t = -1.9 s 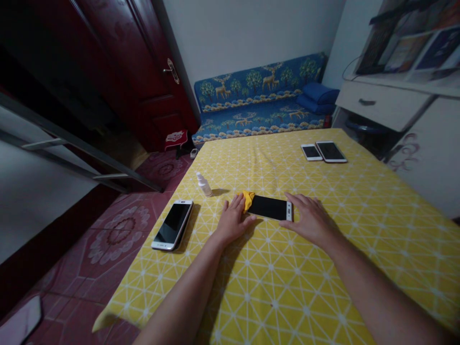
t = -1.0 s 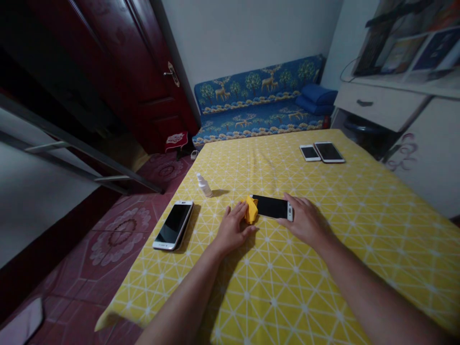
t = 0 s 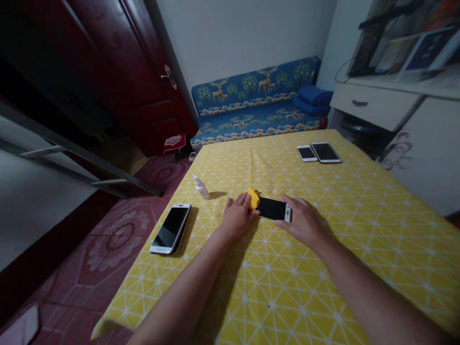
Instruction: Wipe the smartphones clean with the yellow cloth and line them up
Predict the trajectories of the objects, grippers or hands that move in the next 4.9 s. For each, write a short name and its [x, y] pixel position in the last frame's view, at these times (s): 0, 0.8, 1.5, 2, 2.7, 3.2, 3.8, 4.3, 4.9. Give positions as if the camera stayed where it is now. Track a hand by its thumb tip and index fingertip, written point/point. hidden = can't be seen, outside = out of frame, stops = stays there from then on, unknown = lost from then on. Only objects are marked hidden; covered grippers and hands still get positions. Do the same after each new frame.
yellow cloth: [254, 198] [249, 218] [250, 215] [240, 205] [248, 195] [243, 200] [243, 199] [243, 201] [251, 206]
left hand: [258, 211]/[253, 196] [253, 234]/[248, 215] [248, 222]/[255, 213] [234, 209]/[244, 203] [245, 202]/[257, 200] [240, 208]/[251, 201] [242, 208]/[253, 200] [244, 209]/[254, 206] [245, 213]/[257, 205]
right hand: [279, 217]/[277, 195] [278, 217]/[278, 196] [277, 217]/[277, 196] [277, 217]/[279, 197] [277, 217]/[278, 196] [277, 216]/[279, 198] [274, 217]/[280, 198] [269, 219]/[276, 202] [266, 222]/[269, 202]

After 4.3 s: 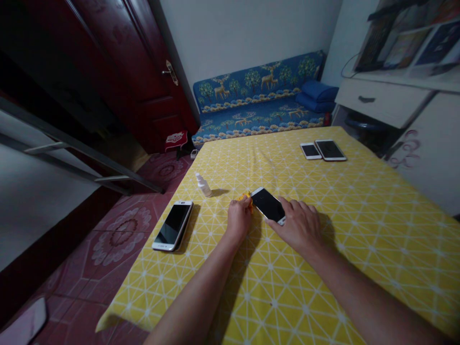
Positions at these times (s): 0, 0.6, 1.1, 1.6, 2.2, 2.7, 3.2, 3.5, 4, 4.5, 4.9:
yellow cloth: [246, 198] [253, 204] [257, 222] [254, 206] [267, 198] [277, 208] [270, 212] [272, 209] [281, 221] [269, 213] [271, 210]
white smartphone with black screen: [269, 206] [267, 207] [268, 205] [268, 205] [266, 193] stops
left hand: [246, 206]/[257, 204] [248, 210]/[260, 203] [253, 227]/[265, 224] [255, 211]/[260, 199] [264, 199]/[258, 190] [265, 198]/[262, 189] [271, 207]/[268, 206] [267, 203]/[265, 205] [273, 211]/[272, 220] [268, 205]/[265, 200] [272, 211]/[255, 187]
right hand: [272, 217]/[279, 201] [268, 220]/[272, 200] [268, 219]/[273, 200] [268, 220]/[273, 201] [271, 211]/[274, 203] [287, 207]/[284, 205] [283, 202]/[281, 196] [286, 200]/[287, 202] [291, 198]/[292, 199] [284, 204]/[278, 190] [281, 208]/[281, 195]

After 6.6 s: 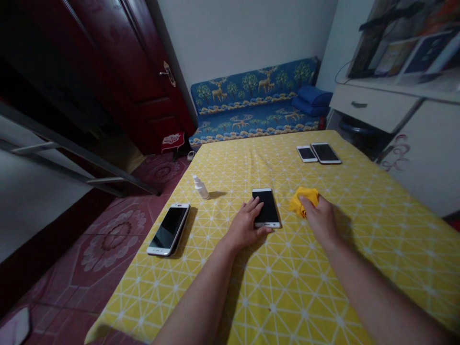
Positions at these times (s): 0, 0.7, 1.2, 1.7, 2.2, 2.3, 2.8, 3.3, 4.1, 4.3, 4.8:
yellow cloth: [304, 200] [279, 197] [284, 216] [283, 222] [275, 194] [275, 193] [283, 215] [284, 225] [278, 203] [278, 202] [278, 205]
white smartphone with black screen: [266, 207] [266, 207] [266, 208] [265, 208] [265, 207] [266, 207] [264, 208] [264, 208] [250, 210] [252, 213] [252, 213]
left hand: [273, 232]/[266, 203] [266, 228]/[264, 200] [266, 228]/[263, 199] [267, 228]/[265, 200] [267, 229]/[266, 201] [267, 228]/[266, 201] [267, 228]/[264, 200] [267, 227]/[263, 200] [261, 225]/[257, 214] [255, 223]/[256, 210] [258, 224]/[255, 199]
right hand: [300, 196]/[301, 199] [276, 195]/[278, 202] [281, 215]/[279, 221] [286, 225]/[277, 222] [276, 195]/[272, 197] [275, 194]/[271, 196] [284, 215]/[277, 218] [280, 228]/[281, 224] [273, 205]/[270, 205] [275, 204]/[268, 203] [280, 208]/[268, 201]

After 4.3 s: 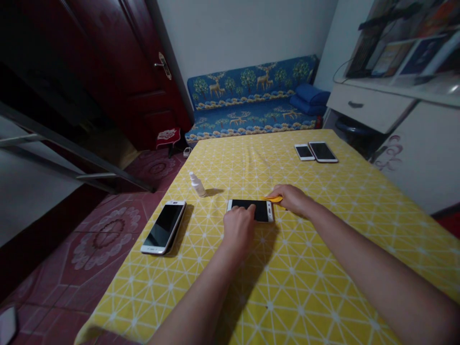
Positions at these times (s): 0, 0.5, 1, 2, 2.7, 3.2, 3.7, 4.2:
yellow cloth: [275, 199] [275, 203] [276, 215] [268, 205] [271, 213] [272, 217] [271, 210] [275, 209]
white smartphone with black screen: [250, 211] [251, 210] [251, 208] [253, 208] [252, 208] [251, 209] [253, 217] [258, 226]
left hand: [252, 220]/[254, 207] [256, 222]/[252, 197] [257, 220]/[248, 195] [258, 221]/[252, 194] [258, 222]/[251, 194] [259, 221]/[249, 193] [258, 218]/[245, 196] [260, 218]/[253, 217]
right hand: [272, 201]/[265, 201] [277, 206]/[265, 198] [287, 221]/[272, 213] [278, 203]/[268, 203] [277, 210]/[268, 208] [277, 210]/[269, 211] [281, 211]/[267, 206] [283, 213]/[268, 203]

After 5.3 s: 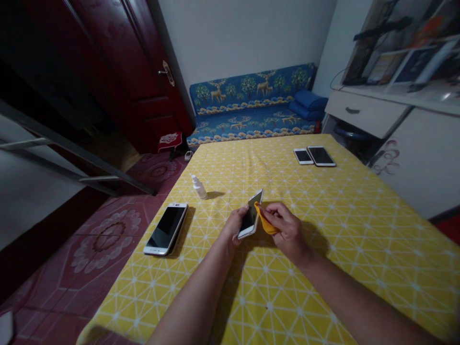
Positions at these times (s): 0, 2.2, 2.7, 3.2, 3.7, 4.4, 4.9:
yellow cloth: [267, 221] [270, 219] [268, 218] [262, 221] [259, 228] [262, 220] [262, 220]
white smartphone with black screen: [251, 215] [253, 209] [251, 206] [249, 205] [247, 203] [245, 201] [259, 201]
left hand: [252, 203]/[252, 212] [249, 205]/[251, 205] [246, 203]/[248, 203] [243, 200]/[245, 202] unknown
right hand: [270, 219]/[255, 211] [280, 220]/[266, 205] [278, 220]/[265, 202] [272, 225]/[254, 211] [274, 229]/[250, 221] [275, 211]/[271, 204] [263, 219]/[269, 194]

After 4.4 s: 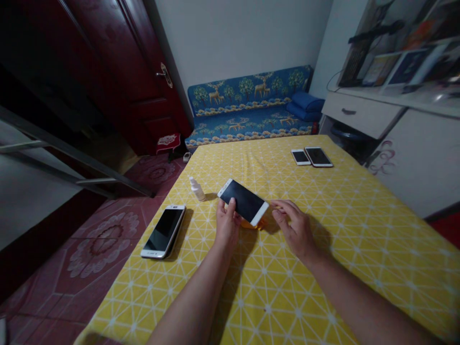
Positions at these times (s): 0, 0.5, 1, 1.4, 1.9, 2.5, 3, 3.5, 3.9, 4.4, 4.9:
white smartphone with black screen: [243, 202] [257, 202] [258, 203] [261, 204] [308, 187] [314, 188] [315, 189] [310, 176] [309, 174] [308, 171] [307, 171]
left hand: [238, 196]/[233, 198] [257, 206]/[251, 197] [263, 211]/[253, 198] [261, 209]/[255, 199] [261, 210]/[260, 205] [260, 212]/[263, 211] [253, 211]/[259, 210] [253, 213]/[261, 211] stops
right hand: [273, 212]/[269, 205] [261, 220]/[266, 195] [262, 220]/[269, 193] [265, 217]/[274, 190] [305, 197]/[319, 182] [312, 198]/[324, 193] [309, 199]/[327, 188] [306, 187]/[321, 179] [305, 183]/[319, 177] [302, 180]/[317, 175] [315, 170]/[327, 168]

